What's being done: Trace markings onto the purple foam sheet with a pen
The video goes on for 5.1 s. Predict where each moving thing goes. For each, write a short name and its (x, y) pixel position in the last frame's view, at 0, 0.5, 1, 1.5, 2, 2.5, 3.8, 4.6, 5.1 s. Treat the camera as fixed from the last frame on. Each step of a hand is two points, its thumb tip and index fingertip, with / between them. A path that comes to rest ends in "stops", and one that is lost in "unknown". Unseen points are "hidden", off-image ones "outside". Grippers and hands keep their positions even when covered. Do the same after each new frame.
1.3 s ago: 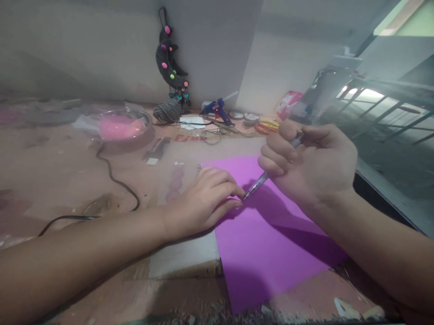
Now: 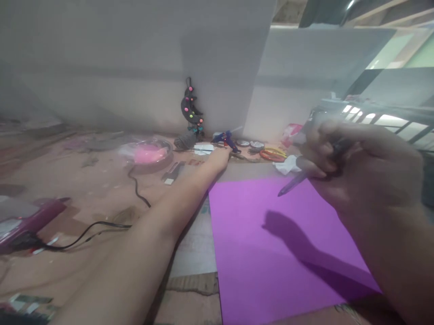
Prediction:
purple-grey pen: (312, 169) (319, 172) (313, 171) (276, 189) (275, 192) (273, 193) (272, 195) (254, 191) (264, 181)
left hand: (234, 160)/(232, 154) (235, 159)/(239, 153) (188, 164)/(187, 167) (250, 217)/(256, 208) (256, 229)/(253, 220) (257, 227)/(251, 222) (257, 228)/(252, 223) (243, 204)/(239, 206) (209, 187)/(211, 188)
right hand: (324, 136)/(337, 143) (342, 129)/(351, 140) (348, 130)/(341, 144) (293, 146)/(299, 164) (292, 148)/(301, 168) (290, 151)/(300, 169) (288, 146)/(297, 172) (246, 166)/(247, 179) (238, 185)/(237, 185)

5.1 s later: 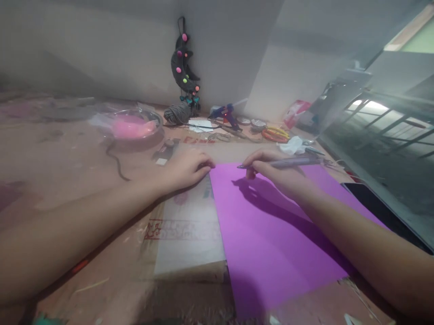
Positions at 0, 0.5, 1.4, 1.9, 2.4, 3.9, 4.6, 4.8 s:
purple-grey pen: (279, 163) (239, 154) (237, 158) (238, 157) (243, 154) (255, 145) (250, 169) (243, 190)
left hand: (210, 169)/(211, 170) (203, 164)/(207, 166) (202, 165)/(209, 169) (202, 165)/(209, 169) (202, 165)/(208, 169) (175, 147)/(181, 145) (235, 229)/(236, 213) (243, 246)/(241, 213)
right hand: (248, 167)/(246, 167) (220, 164)/(224, 162) (217, 164)/(221, 164) (218, 164)/(222, 165) (226, 163)/(230, 164) (234, 135)/(232, 144) (235, 173)/(238, 174) (240, 190)/(237, 192)

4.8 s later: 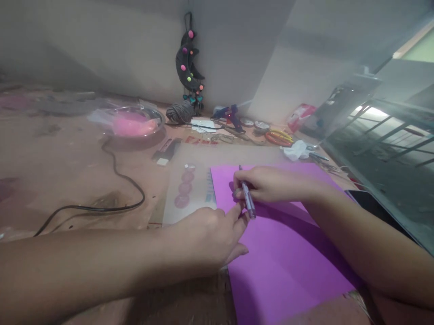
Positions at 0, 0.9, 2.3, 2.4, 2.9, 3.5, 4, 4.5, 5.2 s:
purple-grey pen: (247, 194) (245, 187) (240, 172) (238, 172) (227, 171) (224, 171) (261, 163) (260, 165) (276, 158)
small grey eraser: hidden hidden hidden hidden hidden hidden (248, 160) (247, 162) (256, 162)
left hand: (246, 253)/(243, 218) (240, 252)/(244, 223) (236, 261)/(248, 221) (236, 262)/(247, 221) (237, 263)/(248, 220) (236, 261)/(247, 219) (228, 190)/(226, 182) (248, 254)/(253, 225) (208, 166)/(211, 169)
right hand: (243, 195)/(240, 196) (230, 188)/(234, 187) (225, 178)/(232, 174) (225, 176)/(229, 174) (218, 172)/(222, 170) (216, 165)/(222, 163) (247, 158)/(253, 159) (245, 159)/(251, 160) (258, 152)/(265, 163)

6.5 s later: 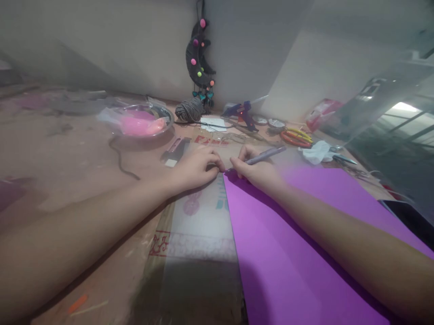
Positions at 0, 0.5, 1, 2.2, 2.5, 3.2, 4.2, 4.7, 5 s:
purple-grey pen: (258, 159) (256, 160) (255, 160) (261, 156) (261, 156) (262, 155) (282, 175) stops
right hand: (229, 159)/(242, 165) (226, 161)/(239, 167) (224, 162)/(239, 167) (239, 167)/(249, 166) (239, 169)/(249, 166) (241, 173)/(253, 170) (249, 179)/(261, 184) stops

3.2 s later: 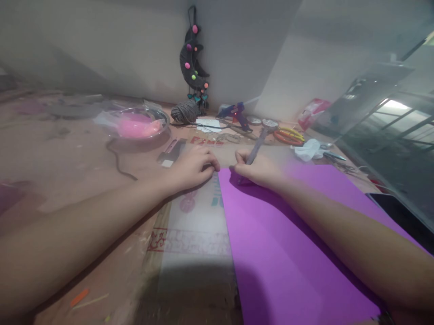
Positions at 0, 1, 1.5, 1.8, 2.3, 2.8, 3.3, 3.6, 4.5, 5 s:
purple-grey pen: (254, 153) (273, 171) (272, 172) (272, 172) (275, 177) (274, 185) (271, 196) (268, 201) (291, 158) (280, 161)
left hand: (211, 168)/(217, 172) (211, 167)/(216, 172) (212, 167)/(216, 171) (212, 167)/(216, 171) (213, 168)/(217, 172) (212, 168)/(216, 172) (212, 167)/(217, 172) (212, 167)/(217, 171) (209, 164)/(216, 166) (213, 196)/(221, 195)
right hand: (235, 171)/(246, 167) (242, 176)/(254, 181) (242, 176)/(252, 181) (243, 178)/(254, 183) (244, 184)/(256, 189) (239, 195)/(253, 199) (234, 206)/(249, 208) (232, 211)/(246, 213) (258, 154)/(260, 161) (255, 160)/(254, 161)

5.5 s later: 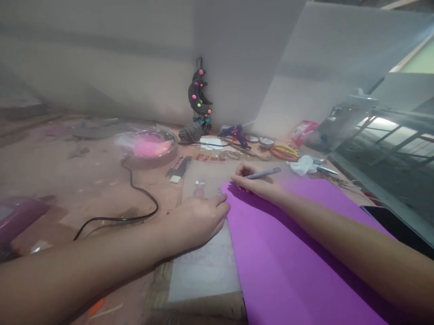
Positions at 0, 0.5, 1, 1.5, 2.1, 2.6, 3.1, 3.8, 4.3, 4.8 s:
purple-grey pen: (256, 176) (249, 171) (246, 173) (245, 174) (246, 173) (246, 173) (245, 174) (253, 170) (266, 158) hidden
right hand: (230, 178)/(238, 179) (225, 174)/(234, 179) (222, 176)/(232, 180) (220, 177)/(232, 181) (221, 176)/(233, 180) (222, 176)/(233, 180) (222, 176)/(233, 180) (235, 176)/(242, 177) (243, 159)/(248, 164) unknown

